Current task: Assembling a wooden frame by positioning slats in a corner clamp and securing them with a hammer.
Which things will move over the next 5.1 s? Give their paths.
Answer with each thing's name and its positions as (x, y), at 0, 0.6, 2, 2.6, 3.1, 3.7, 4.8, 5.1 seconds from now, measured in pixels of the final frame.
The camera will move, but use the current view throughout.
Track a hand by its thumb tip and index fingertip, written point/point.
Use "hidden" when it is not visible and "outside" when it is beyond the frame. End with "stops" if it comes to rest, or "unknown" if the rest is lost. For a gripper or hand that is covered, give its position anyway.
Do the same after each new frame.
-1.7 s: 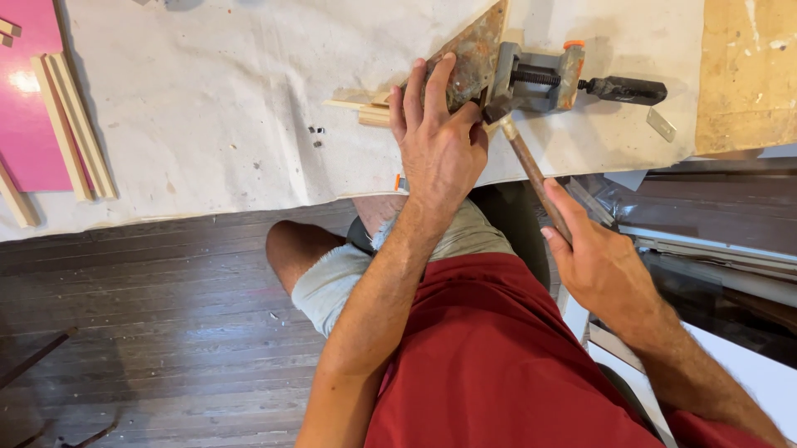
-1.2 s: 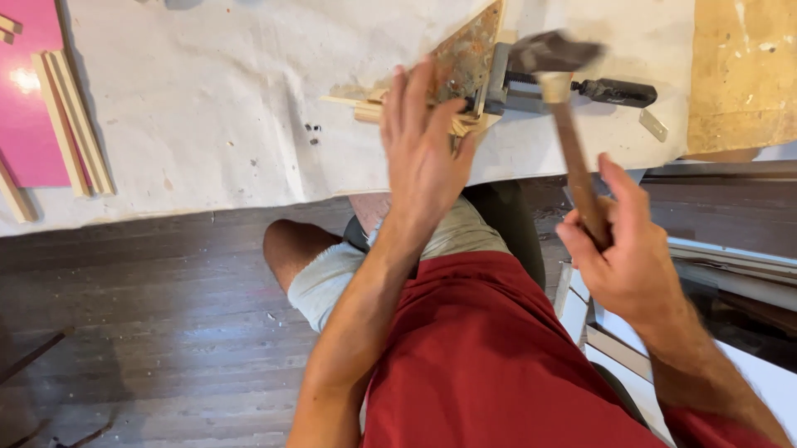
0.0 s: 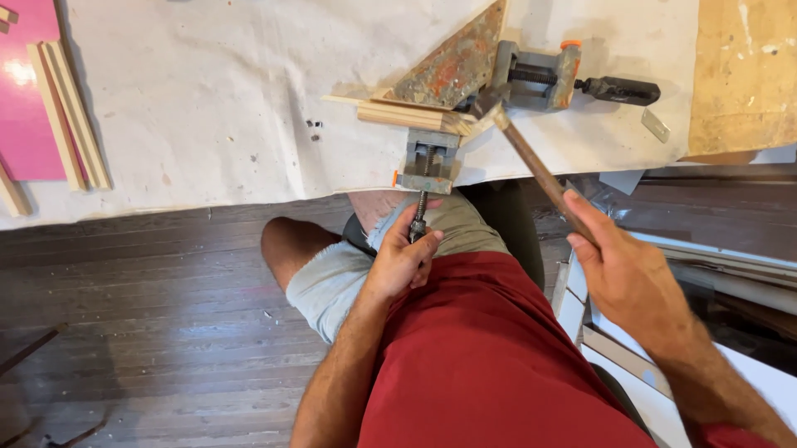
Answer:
wooden-handled hammer: (533, 164) (585, 152) (692, 58) stops
gray metal corner clamp: (463, 117) (464, 115) (462, 154) (468, 153) (455, 136) (448, 132) (445, 119) (445, 119)
paint-stained triangular block: (456, 68) (456, 68) (466, 114) (466, 114) outside stops
L-shaped joined wooden slats: (476, 118) (476, 118) (464, 167) (470, 166) (454, 147) stops
thick pointed wooden spacer block: (412, 118) (412, 118) (406, 133) (408, 139) (383, 142) stops
left hand: (439, 235)/(439, 204) (438, 236)/(437, 204) (342, 238)/(346, 238) (371, 262)/(351, 238) (317, 221)/(333, 223) (427, 169)/(377, 132) (431, 123)/(404, 100) (421, 118)/(397, 113)
right hand: (574, 246)/(571, 196) (609, 252)/(626, 208) (555, 214)/(567, 227) (603, 187)/(578, 223) (568, 196)/(600, 171) (480, 152)/(517, 106) (473, 136)/(476, 103) (462, 135)/(465, 112)

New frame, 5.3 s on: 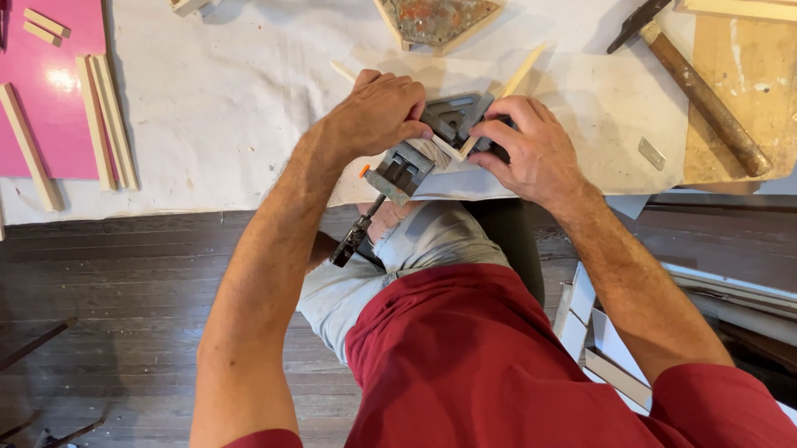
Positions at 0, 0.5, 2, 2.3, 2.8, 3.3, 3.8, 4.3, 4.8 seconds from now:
L-shaped joined wooden slats: (461, 157) (509, 18) hidden (472, 214) (470, 194) (466, 259) (420, 154) (412, 151) (391, 179)
left hand: (433, 136)/(408, 124) (457, 71)/(466, 16) outside (461, 320)/(450, 266) (459, 284)/(448, 244) (471, 287)/(452, 256) (404, 224)/(413, 199) (401, 210)/(408, 192) (400, 195)/(388, 195)
right hand: (466, 159)/(476, 129) (530, 50)/(535, 13) (639, 371)/(619, 345) (505, 231)/(513, 222) (499, 205)/(486, 198) (461, 360)/(453, 285) (568, 201)/(587, 149) (560, 177)/(565, 149) (533, 198)/(538, 170)

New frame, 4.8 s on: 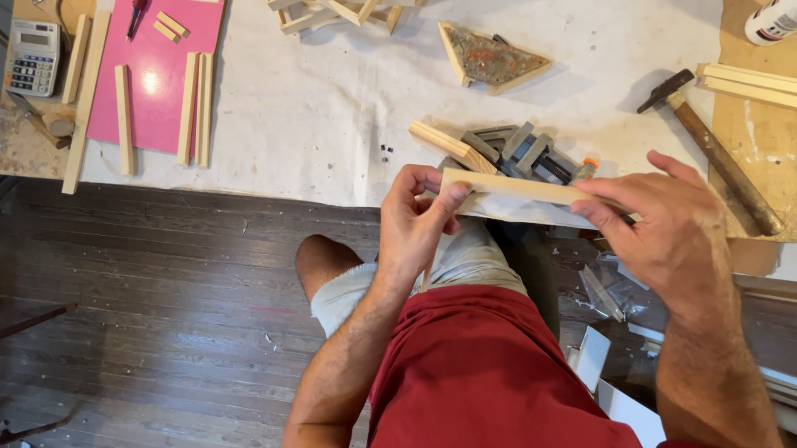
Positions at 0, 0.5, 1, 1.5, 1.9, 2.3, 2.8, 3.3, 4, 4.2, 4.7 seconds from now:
L-shaped joined wooden slats: (448, 178) (454, 170) (339, 135) (326, 106) (332, 104) (351, 104) (407, 113) (432, 110) (430, 94) (431, 92) (437, 93)
single mitered wooden slat: (750, 76) (750, 76) (750, 76) (750, 76) (750, 76) (750, 76) (749, 69) (733, 144) (465, 179) stops
left hand: (460, 186)/(446, 188) (444, 199)/(449, 182) (341, 163)/(344, 153) (329, 132)/(332, 123) (338, 136)/(338, 125) (357, 138)/(360, 128) (412, 145)/(410, 133) (444, 145)/(448, 129) (454, 131)/(461, 104) (455, 133)/(463, 109) (456, 137)/(465, 110)
right hand: (573, 206)/(579, 183) (576, 201)/(576, 186) (630, 192)/(620, 208) (626, 212)/(607, 218) (792, 198)/(779, 240) outside (752, 87)/(756, 88) (783, 107)/(780, 100) (470, 179)/(469, 181) stops

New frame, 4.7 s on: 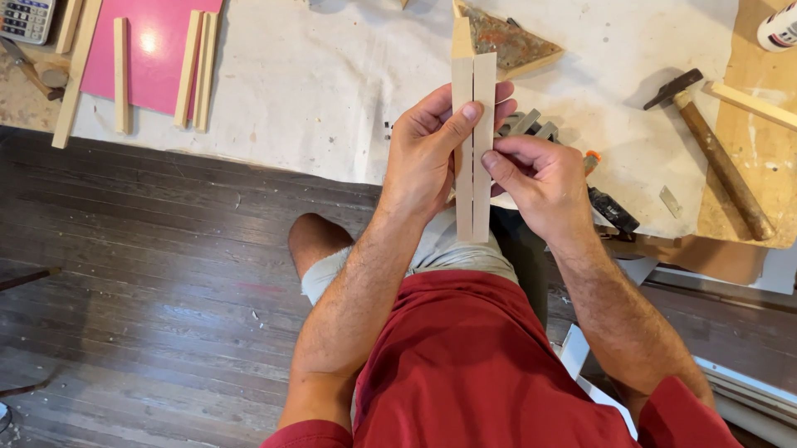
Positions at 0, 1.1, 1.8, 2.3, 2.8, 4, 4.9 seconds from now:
gray metal corner clamp: (523, 132) (523, 132) (523, 132) (523, 132) (523, 132) (523, 132) (514, 153)
L-shaped joined wooden slats: (463, 61) (436, 89) (263, 97) (353, 137) (362, 140) (330, 135) (330, 138)
single mitered wooden slat: (483, 147) (479, 167) (612, 140) (602, 142) (602, 140) (584, 138) (589, 131)
left hand: (478, 108)/(489, 81) (453, 128)/(466, 108) (290, 124)/(288, 118) (338, 153)/(340, 142) (349, 152)/(347, 137) (309, 147)/(321, 133) (480, 251)/(467, 222)
right hand: (487, 156)/(483, 156) (469, 175)/(482, 174) (608, 143)/(616, 142) (587, 163)/(571, 160) (581, 161)/(568, 159) (581, 154)/(575, 141) (577, 146)/(579, 132)

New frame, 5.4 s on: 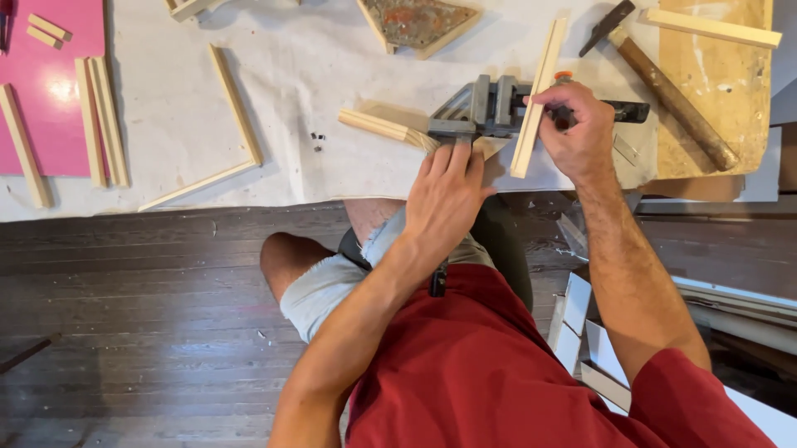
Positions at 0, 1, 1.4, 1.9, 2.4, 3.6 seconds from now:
L-shaped joined wooden slats: (258, 163) (258, 163) (258, 163) (258, 163) (276, 163) (423, 241)
single mitered wooden slat: (538, 97) (540, 97) (540, 97) (546, 92) (581, 73) (520, 200)
left hand: (491, 195)/(476, 153) (493, 179)/(474, 183) (487, 183)/(453, 198) (271, 214)/(262, 186) (248, 182)/(248, 168) (380, 254)/(374, 231)
right hand: (537, 106)/(533, 97) (540, 106)/(534, 98) (541, 105)/(536, 96) (546, 96)/(543, 91) (585, 89)/(577, 78) (506, 189)/(508, 179)

